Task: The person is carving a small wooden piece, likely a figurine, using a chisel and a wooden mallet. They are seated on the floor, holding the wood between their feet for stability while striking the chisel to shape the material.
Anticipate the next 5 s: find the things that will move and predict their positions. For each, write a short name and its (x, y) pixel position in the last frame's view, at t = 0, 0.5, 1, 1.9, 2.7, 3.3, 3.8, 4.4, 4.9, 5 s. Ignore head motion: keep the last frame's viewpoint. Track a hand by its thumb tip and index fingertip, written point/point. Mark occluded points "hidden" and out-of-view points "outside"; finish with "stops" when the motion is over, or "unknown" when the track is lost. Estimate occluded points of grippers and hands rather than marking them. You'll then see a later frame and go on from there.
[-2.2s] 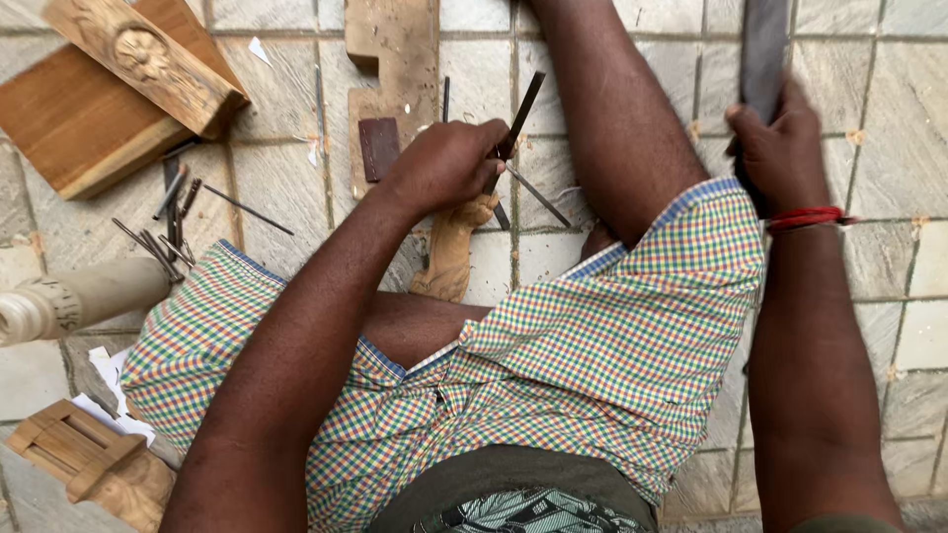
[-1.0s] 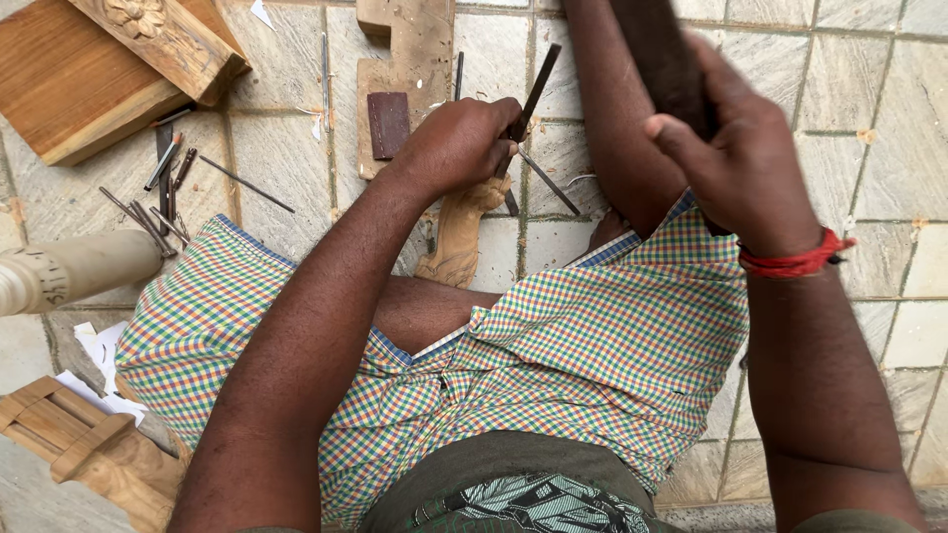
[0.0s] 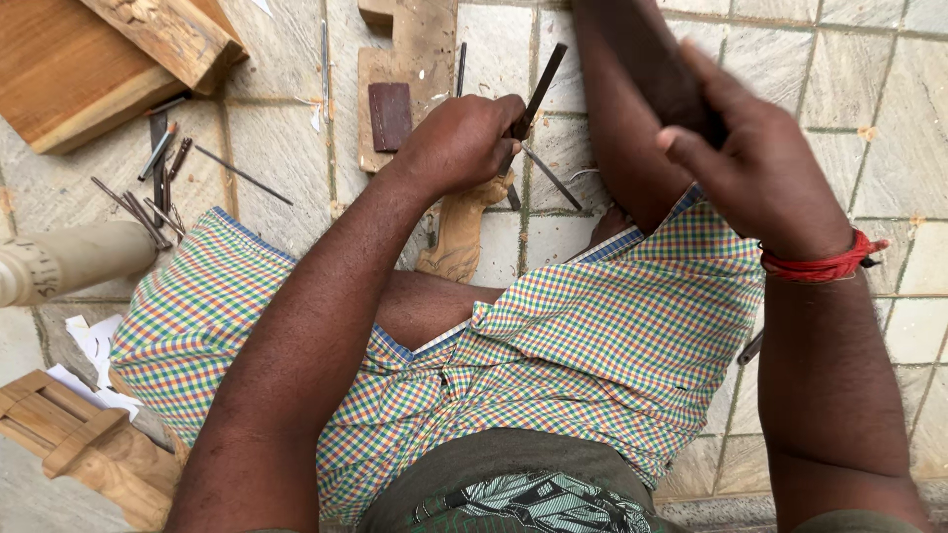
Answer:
dark wooden mallet: (658, 77) (650, 82) (660, 95) (679, 137) (651, 115) (742, 154) (736, 153) (726, 153) (735, 150) (742, 150)
flat steel chisel: (536, 98) (538, 99) (540, 107) (500, 98) (539, 109) (409, 110) (397, 138) (415, 142) (320, 116) (295, 115)
left hand: (519, 146)/(510, 130) (516, 148)/(513, 133) (515, 147)/(514, 138) (498, 130)/(498, 121) (510, 145)/(512, 136) (436, 148)/(422, 141) (427, 138)/(425, 127) (436, 140)/(435, 128) (317, 164)/(314, 159) (297, 156)/(294, 152)
right hand: (649, 141)/(673, 39) (647, 145)/(677, 42) (647, 168)/(688, 66) (666, 211)/(708, 122) (640, 210)/(684, 102) (706, 226)/(718, 180) (704, 214)/(718, 160) (694, 209)/(709, 162) (705, 211)/(713, 164) (712, 212)/(721, 165)

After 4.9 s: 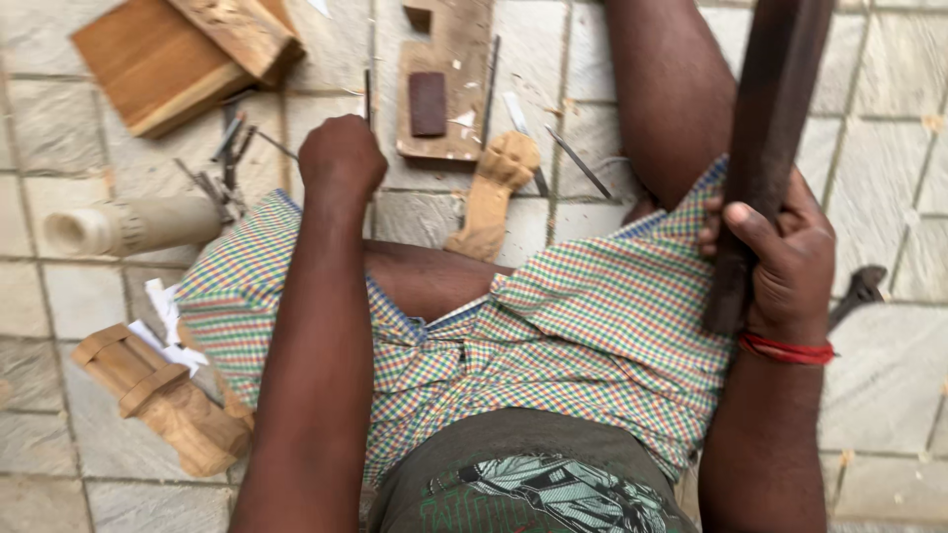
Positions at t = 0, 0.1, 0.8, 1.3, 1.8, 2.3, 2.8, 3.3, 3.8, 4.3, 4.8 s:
dark wooden mallet: (766, 145) (774, 146) (768, 163) (823, 162) (800, 177) (848, 162) (806, 143) (662, 169) (535, 79) (539, 89) (556, 102)
flat steel chisel: (367, 116) (346, 115) (345, 131) stops
left hand: (363, 160)/(361, 156) (347, 153)/(345, 150) (231, 121)/(226, 121) (449, 61)/(433, 49) outside outside (482, 124)/(472, 106) (478, 126)/(462, 102) (474, 129)/(462, 106) stops
right hand: (731, 207)/(745, 161) (739, 209)/(755, 162) (740, 218)/(751, 193) (818, 220)/(794, 195) (791, 242)/(770, 197) (831, 246)/(773, 217) (794, 235)/(774, 170) (643, 258)/(675, 160) (565, 135)/(544, 48) (565, 139)/(558, 75) (571, 147)/(572, 69)

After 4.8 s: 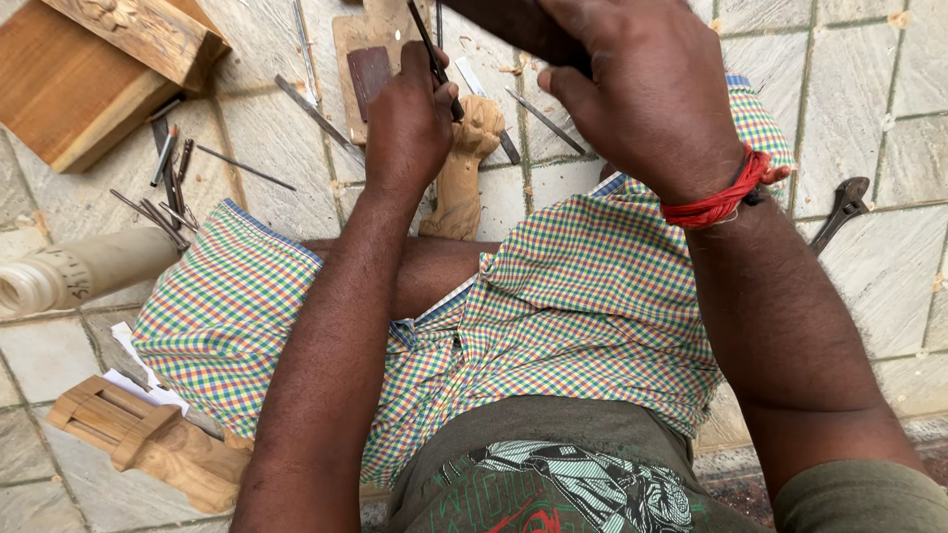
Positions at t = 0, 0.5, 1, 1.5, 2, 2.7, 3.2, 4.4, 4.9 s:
dark wooden mallet: (526, 27) (516, 33) (505, 53) (585, 74) (566, 76) (569, 111) (497, 279) (471, 193) (473, 196)
narrow dark steel chisel: (436, 61) (446, 62) (449, 84) (449, 66) (452, 72) (450, 169) (446, 169) (449, 165) (455, 154)
left hand: (453, 83)/(437, 62) (459, 93)/(436, 64) (463, 98)/(450, 79) (458, 93)/(449, 74) (460, 97)/(453, 80) (462, 137)/(464, 132) (448, 155)/(454, 146) (438, 173)/(458, 137) (449, 161)/(464, 139)
right hand: (548, 73)/outside (575, 91)/(542, 7) (563, 126)/(546, 29) (579, 141)/(602, 33) (566, 136)/(597, 41) (594, 214)/(630, 128) (566, 279)/(551, 221) (537, 220)/(513, 158) (539, 229)/(514, 167)

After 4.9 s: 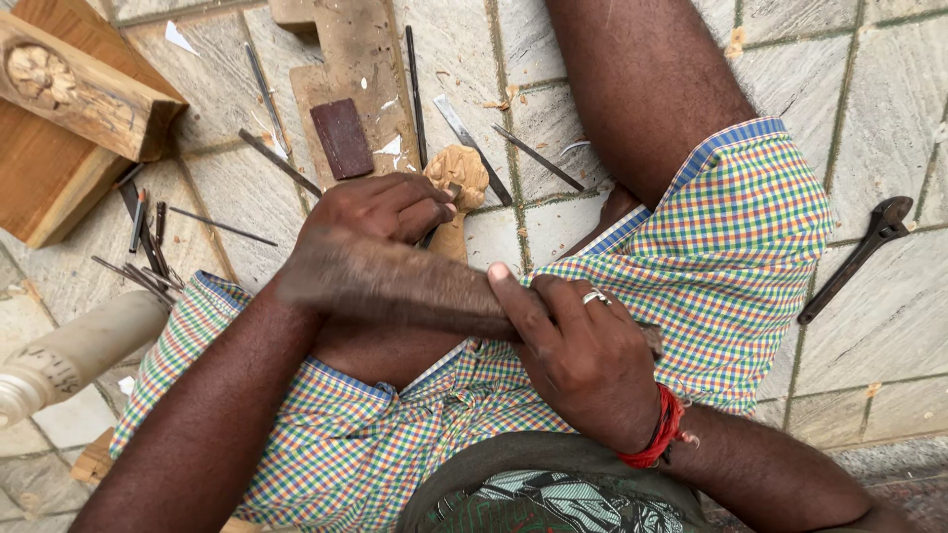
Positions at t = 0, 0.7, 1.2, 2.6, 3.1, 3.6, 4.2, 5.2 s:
dark wooden mallet: (452, 296) (435, 337) (450, 277) (415, 385) (397, 379) (423, 308) (422, 318) (411, 352)
narrow dark steel chisel: (432, 230) (443, 240) hidden (410, 254) (399, 246) hidden hidden (420, 250)
left hand: (425, 239)/(442, 210) (438, 223)/(450, 210) (449, 243)/(451, 207) (408, 222)/(423, 210) (403, 211)/(417, 206) (410, 249)/(413, 208) (412, 245)/(424, 200) (420, 224)/(428, 215)
right hand: (530, 322)/(497, 272) (524, 354)/(494, 299) (527, 319)/(519, 258) (500, 405)/(473, 347) (506, 389)/(475, 336) (512, 363)/(489, 296) (509, 366)/(483, 301) (497, 404)/(473, 332)

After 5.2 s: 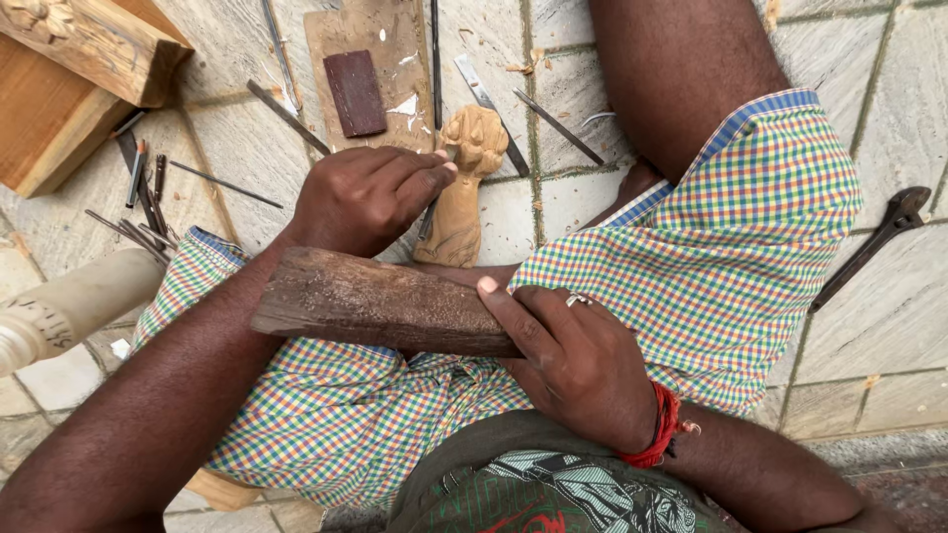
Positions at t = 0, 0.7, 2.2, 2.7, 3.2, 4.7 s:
dark wooden mallet: (422, 308) (434, 274) (393, 337) (435, 258) (430, 248) (650, 182)
narrow dark steel chisel: (431, 207) (450, 204) (397, 198) hidden hidden (392, 150)
left hand: (432, 181)/(441, 171) (442, 237)/(446, 161) (413, 163)/(425, 164) (426, 190)/(418, 157) (433, 193)/(430, 161) (416, 134)/(408, 130)
right hand: (507, 365)/(488, 286) (517, 316)/(513, 250) (498, 363)/(472, 304) (511, 327)/(493, 254) (503, 322)/(490, 252) (602, 322)/(657, 215)

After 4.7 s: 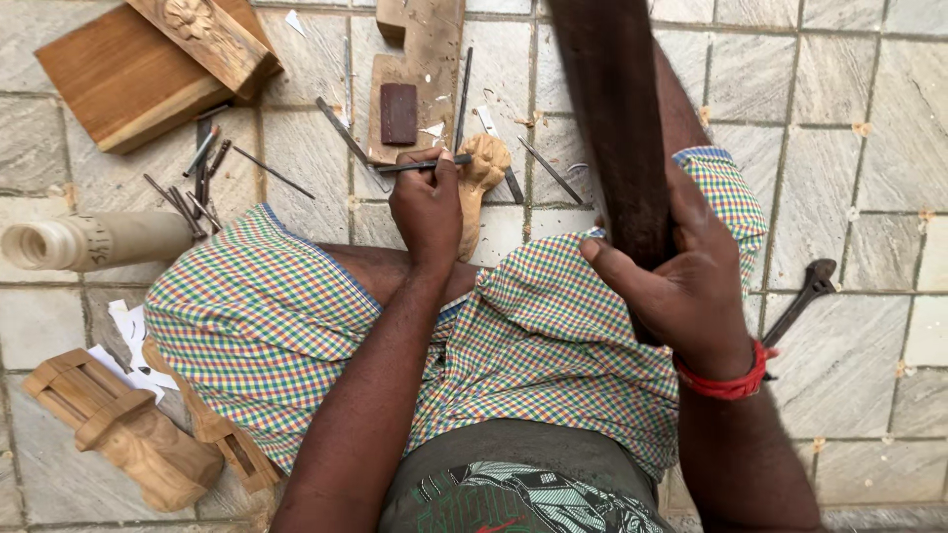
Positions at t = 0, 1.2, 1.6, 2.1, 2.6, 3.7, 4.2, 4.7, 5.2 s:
dark wooden mallet: (622, 133) (447, 121) (500, 142) (547, 99) (553, 107) (549, 114) (794, 177) (784, 168) (805, 167)
narrow dark steel chisel: (424, 164) hidden hidden (410, 150) (432, 127) (468, 101) (337, 95) (344, 130) (344, 130)
notched wooden plank: (421, 53) (421, 53) (421, 53) (421, 53) (421, 53) (421, 53) (421, 53) outside outside
left hand: (445, 154)/(438, 153) (462, 145)/(454, 158) (469, 150)/(459, 154) (438, 137)/(430, 126) (452, 131)/(455, 121) (465, 124)/(464, 110) (346, 119)/(337, 122) (469, 110)/(395, 63) (467, 84)/(477, 76)
right hand: (587, 246)/(626, 155) (517, 137)/(474, 86) (537, 147)/(488, 107) (555, 165)/(582, 72) (563, 170)/(591, 78) (571, 172)/(592, 88) (758, 213)/(767, 186) (751, 203)/(757, 178) (762, 205)/(772, 176)

